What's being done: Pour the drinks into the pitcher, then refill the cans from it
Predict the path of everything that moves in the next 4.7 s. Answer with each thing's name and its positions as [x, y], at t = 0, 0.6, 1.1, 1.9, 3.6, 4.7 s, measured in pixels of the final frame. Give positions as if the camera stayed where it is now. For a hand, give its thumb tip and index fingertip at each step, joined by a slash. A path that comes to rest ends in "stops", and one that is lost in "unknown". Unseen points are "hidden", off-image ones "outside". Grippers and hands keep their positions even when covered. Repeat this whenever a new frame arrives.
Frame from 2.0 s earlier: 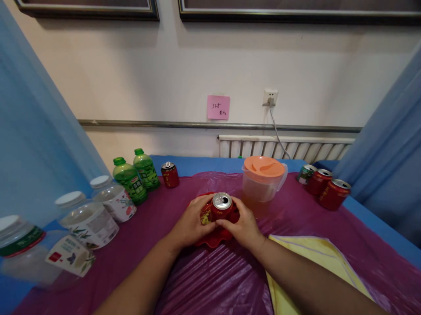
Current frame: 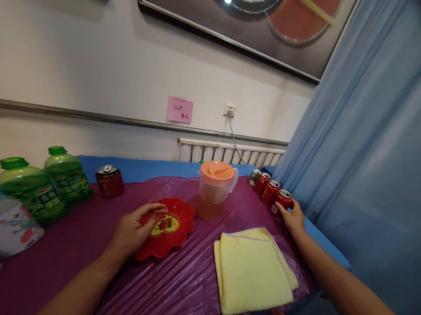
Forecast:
dark red can with black rim: [110, 181] [110, 181] [110, 181] [110, 181] [121, 179] [161, 214]
left hand: [159, 216]/[164, 208] [161, 217]/[164, 210] [150, 215]/[154, 203] [114, 201]/[116, 198] [133, 179]/[117, 170] [160, 231]/[165, 199]
right hand: [277, 202]/[287, 200] [277, 201]/[289, 201] [274, 217]/[278, 206] outside [107, 314]/[96, 297] [163, 230]/[168, 199]

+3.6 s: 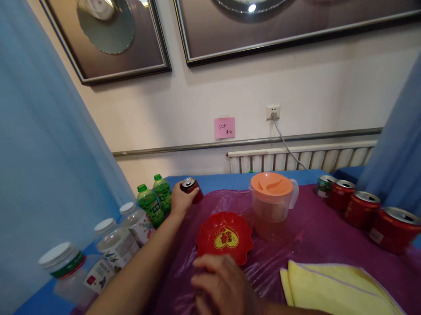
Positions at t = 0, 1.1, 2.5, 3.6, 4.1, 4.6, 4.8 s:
dark red can with black rim: [191, 190] [223, 225] [221, 220] [222, 220] [224, 225] [225, 231] [226, 232]
clear pitcher with orange lid: [271, 206] [271, 206] [271, 206] [269, 203] [269, 208] [275, 212] [275, 214]
left hand: [199, 189]/[188, 183] [223, 240]/[224, 208] [225, 229]/[218, 208] [226, 227]/[220, 207] [227, 236]/[223, 210] [230, 244]/[229, 221] [231, 245]/[230, 220]
right hand: [196, 303]/[188, 288] [226, 237]/[226, 208] [250, 207]/[252, 188] [291, 178]/[293, 192] [280, 178]/[289, 190] [273, 182]/[286, 193] [272, 184]/[287, 194]

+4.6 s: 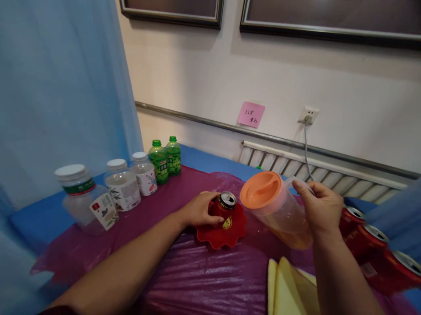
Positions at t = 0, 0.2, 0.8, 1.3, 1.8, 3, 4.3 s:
left hand: [223, 221]/[228, 201] [224, 223]/[229, 201] [224, 229]/[230, 204] [225, 230]/[232, 207] [223, 227]/[229, 203] [221, 223]/[227, 200] [222, 224]/[227, 201]
right hand: [293, 181]/[300, 196] [291, 182]/[300, 197] [290, 186]/[299, 199] [288, 187]/[297, 200] [290, 182]/[297, 199] [284, 175]/[299, 194] [278, 173]/[299, 192]

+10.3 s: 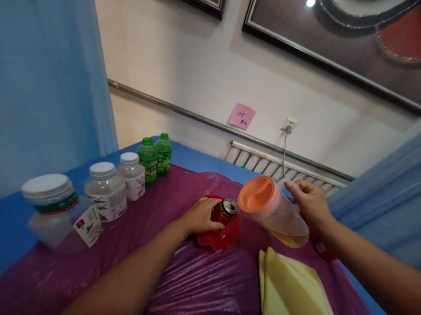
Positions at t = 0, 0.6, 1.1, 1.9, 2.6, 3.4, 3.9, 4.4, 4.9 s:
clear pitcher with orange lid: [273, 211] [274, 212] [274, 212] [274, 213] [274, 213] [274, 214] [272, 214] [266, 214] [264, 205]
right hand: [284, 182]/[296, 197] [284, 183]/[295, 198] [285, 183]/[296, 198] [284, 184]/[294, 198] [284, 185]/[294, 199] [284, 186]/[295, 201] [283, 187]/[294, 201] [283, 190]/[291, 205] [295, 194]/[292, 208]

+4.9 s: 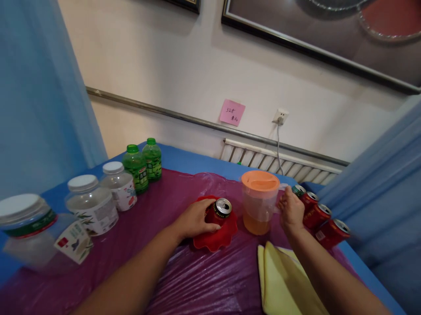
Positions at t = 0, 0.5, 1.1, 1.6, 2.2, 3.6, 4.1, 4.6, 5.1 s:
dark red can with black rim: [219, 214] [220, 210] [220, 209] [222, 207] [228, 212] [351, 247] [361, 254] stops
clear pitcher with orange lid: [259, 202] [268, 206] [271, 210] [274, 207] stops
left hand: [219, 230]/[223, 205] [219, 223]/[220, 199] [220, 222]/[217, 197] [221, 220]/[217, 194] [222, 222]/[223, 197] [221, 207]/[220, 194] [220, 208]/[219, 195] [209, 201]/[207, 193] [210, 189]/[207, 184]
right hand: [288, 188]/[287, 202] [304, 202]/[294, 213] [308, 212]/[295, 215] [273, 235]/[275, 227] [217, 224]/[225, 200] [344, 241]/[361, 246] [331, 252]/[333, 244] outside/[162, 288] outside/[160, 291]

